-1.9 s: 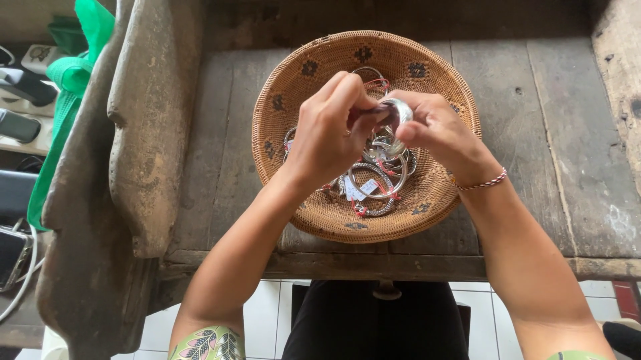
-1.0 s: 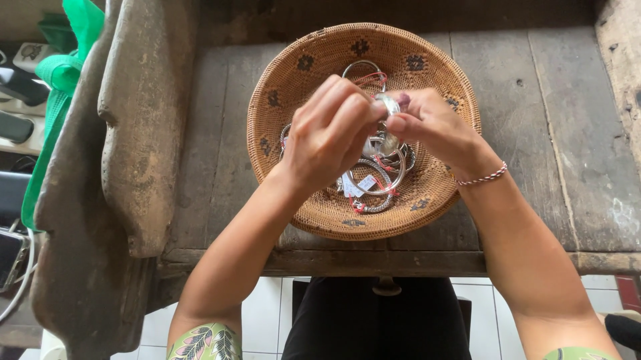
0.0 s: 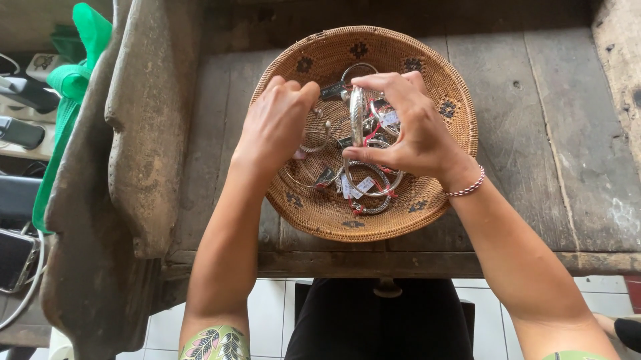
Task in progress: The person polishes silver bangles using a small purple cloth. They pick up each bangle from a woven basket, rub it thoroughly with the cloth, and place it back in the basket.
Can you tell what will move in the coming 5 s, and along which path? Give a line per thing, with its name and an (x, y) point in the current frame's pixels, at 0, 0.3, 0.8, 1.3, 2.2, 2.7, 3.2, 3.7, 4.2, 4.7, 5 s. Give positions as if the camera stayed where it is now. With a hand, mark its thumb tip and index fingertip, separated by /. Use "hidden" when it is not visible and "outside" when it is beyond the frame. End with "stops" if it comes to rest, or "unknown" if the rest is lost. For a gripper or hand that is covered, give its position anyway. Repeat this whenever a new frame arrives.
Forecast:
wide silver bangle: (358, 117) (351, 140) (340, 164) stops
twisted silver bangle with ball ends: (314, 136) (314, 92) (334, 100) (339, 111) (375, 74) (372, 94) (367, 106) (361, 111) (373, 103) (373, 98) (372, 105)
small purple cloth: hidden hidden (312, 79) (316, 85) (324, 94) (338, 96) (339, 102) (326, 92) (371, 94) (351, 95) (353, 97)
left hand: (289, 108)/(300, 110) (296, 79)/(302, 88) (318, 76)/(334, 75) (333, 80)/(338, 87) (359, 92)/(352, 86) (366, 97)/(364, 97) (368, 107)/(360, 97) (354, 84)/(347, 84) (372, 101)/(365, 92) (355, 90)/(356, 86) (367, 102)/(365, 93)
right hand: (344, 158)/(356, 84) (347, 183)/(341, 115) (341, 183)/(342, 126) (346, 147)/(354, 125) (398, 83)/(386, 81) (381, 94)/(370, 93) (378, 102)/(359, 113) (368, 108)/(361, 125) (385, 84)/(372, 103) (385, 86)/(376, 92) (372, 99)/(367, 108)

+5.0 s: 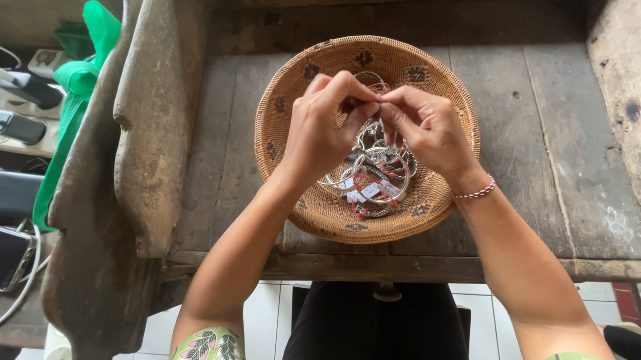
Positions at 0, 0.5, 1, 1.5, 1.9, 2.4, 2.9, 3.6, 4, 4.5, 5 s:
twisted silver bangle with ball ends: (380, 110) (383, 112) (386, 110) (393, 109) (383, 104) (383, 98) (379, 105) (382, 107) (383, 90) (387, 84) (382, 99)
small purple cloth: (361, 102) (371, 92) (373, 93) (376, 100) (369, 95) (364, 91) (368, 88) (381, 91) (365, 98) (365, 77) (374, 84)
left hand: (374, 107)/(372, 98) (368, 98)/(371, 86) (370, 99)/(369, 95) (377, 114)/(372, 84) (362, 100)/(362, 91) (366, 102)/(369, 89) (364, 98)/(365, 92) (367, 101)/(373, 94) (365, 102)/(364, 96) (361, 93)/(363, 79) (363, 97)/(366, 85)
right hand: (379, 104)/(373, 113) (388, 99)/(379, 106) (380, 103)/(375, 101) (393, 94)/(395, 94) (385, 98)/(380, 111) (395, 88)/(386, 104) (381, 102)/(374, 110) (377, 107)/(371, 118) (399, 83)/(386, 96) (405, 81)/(390, 90) (385, 98)/(374, 115)

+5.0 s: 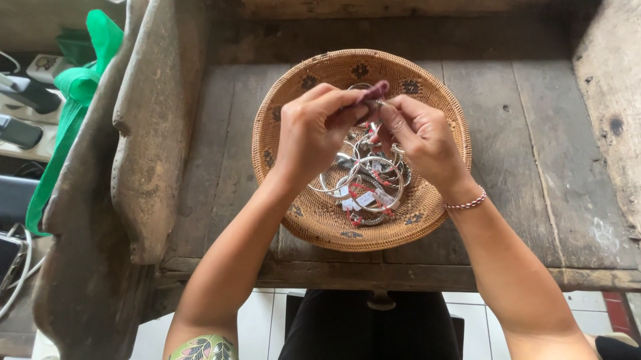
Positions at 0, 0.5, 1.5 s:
left hand: (362, 106)/(366, 95) (366, 111)/(372, 101) (374, 117)/(372, 110)
right hand: (384, 108)/(373, 124) (381, 114)/(375, 134) (408, 89)/(395, 108)

